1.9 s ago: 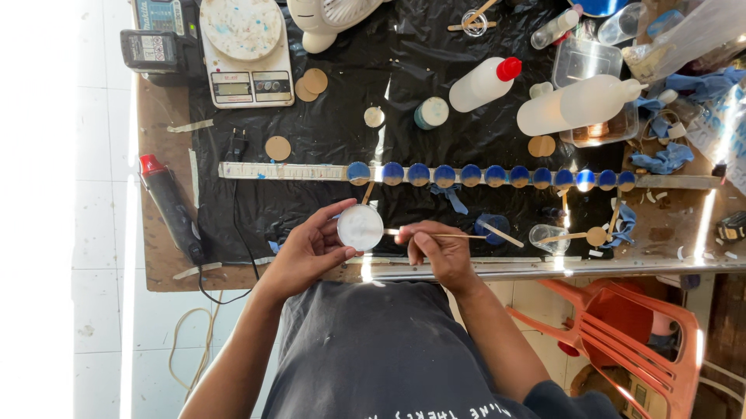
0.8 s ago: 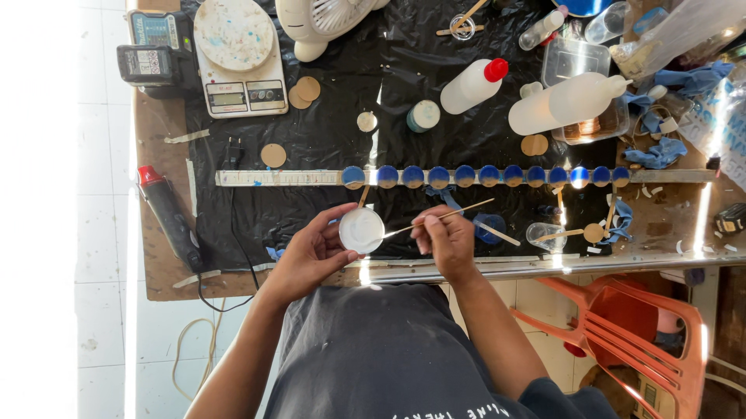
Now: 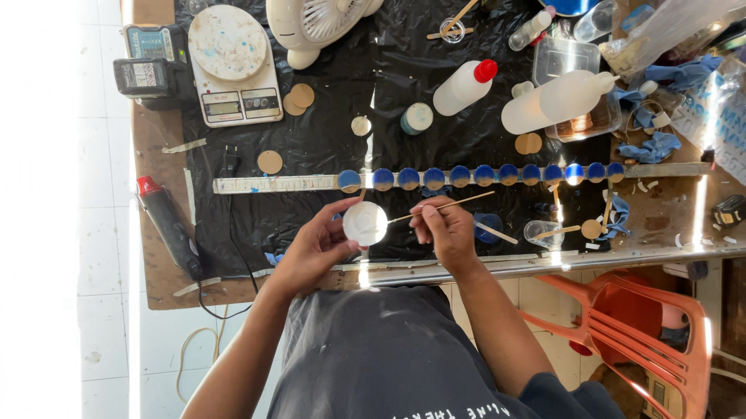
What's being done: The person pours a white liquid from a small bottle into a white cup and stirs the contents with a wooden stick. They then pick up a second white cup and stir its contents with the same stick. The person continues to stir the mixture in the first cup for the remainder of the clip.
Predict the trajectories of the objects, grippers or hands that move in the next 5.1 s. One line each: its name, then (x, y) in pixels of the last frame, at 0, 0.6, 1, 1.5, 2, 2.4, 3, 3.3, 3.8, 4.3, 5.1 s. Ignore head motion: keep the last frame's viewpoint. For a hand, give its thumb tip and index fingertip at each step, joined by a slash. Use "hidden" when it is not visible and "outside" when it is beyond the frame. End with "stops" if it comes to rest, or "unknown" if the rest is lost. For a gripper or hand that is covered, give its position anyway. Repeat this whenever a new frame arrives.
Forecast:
small white cup: (365, 223) (367, 224) (367, 221) (367, 222) (361, 223) (347, 228) (349, 233) (357, 232) (367, 231) (370, 233) (374, 237)
thin wooden stick: (438, 207) (440, 203) (434, 206) (436, 203) (436, 205) (424, 213) (424, 223) (427, 221) (437, 223) (446, 217) (441, 224)
left hand: (359, 247)/(359, 197) (352, 230)/(358, 222) (353, 228)/(353, 218) (354, 229)/(354, 219) (347, 230)/(347, 220) (332, 233)/(333, 223) (334, 238)/(335, 230) (343, 238)/(344, 230) (353, 238)/(351, 231) (356, 241)/(355, 234) (360, 242)/(360, 236)
right hand: (426, 207)/(412, 211) (434, 200)/(420, 204) (421, 206)/(410, 209) (429, 202)/(415, 203) (431, 203)/(418, 209) (409, 215)/(397, 218) (411, 223)/(399, 226) (412, 221)/(400, 222) (421, 223)/(409, 227) (439, 215)/(426, 217) (425, 224)/(414, 228)

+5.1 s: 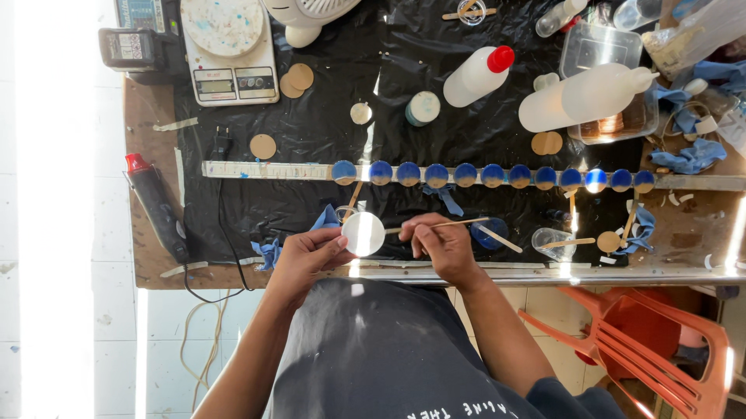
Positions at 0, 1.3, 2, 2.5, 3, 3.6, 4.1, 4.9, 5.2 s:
thin wooden stick: (435, 226) (449, 224) (444, 220) (444, 214) (438, 229) (438, 230) (442, 227) (439, 225) (433, 225)
right hand: (418, 225)/(405, 228) (434, 224)/(422, 230) (426, 222)/(414, 226) (432, 215)/(419, 215) (420, 230)/(408, 235) (418, 231)/(406, 232) (431, 226)/(419, 231) (424, 225)/(411, 228) (421, 225)/(408, 229)

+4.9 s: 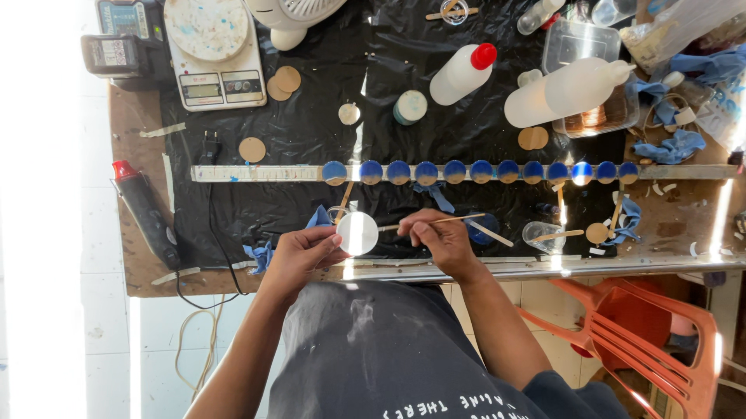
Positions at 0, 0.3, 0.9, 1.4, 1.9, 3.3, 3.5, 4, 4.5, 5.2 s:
small white cup: (357, 234) (353, 234) (346, 231) (318, 217) (308, 223) (311, 225) (312, 225) (314, 224) (335, 221) (378, 237)
thin wooden stick: (430, 221) (424, 222) (420, 215) (403, 170) (377, 167) (383, 168) (385, 169) (391, 170) (420, 209) (429, 234)
left hand: (342, 238)/(342, 230) (339, 237)/(341, 229) (332, 236)/(335, 228) (302, 224)/(305, 218) (293, 231)/(296, 225) (296, 234)/(299, 227) (295, 233)/(298, 227) (298, 234)/(301, 226) (319, 228)/(320, 221) (373, 241)/(370, 232)
right hand: (416, 222)/(403, 225) (412, 222)/(400, 227) (415, 215)/(402, 219) (399, 167)/(388, 170) (369, 166)/(361, 169) (381, 165)/(371, 170) (383, 165)/(373, 169) (392, 165)/(381, 170) (422, 207)/(407, 208) (425, 230)/(414, 239)

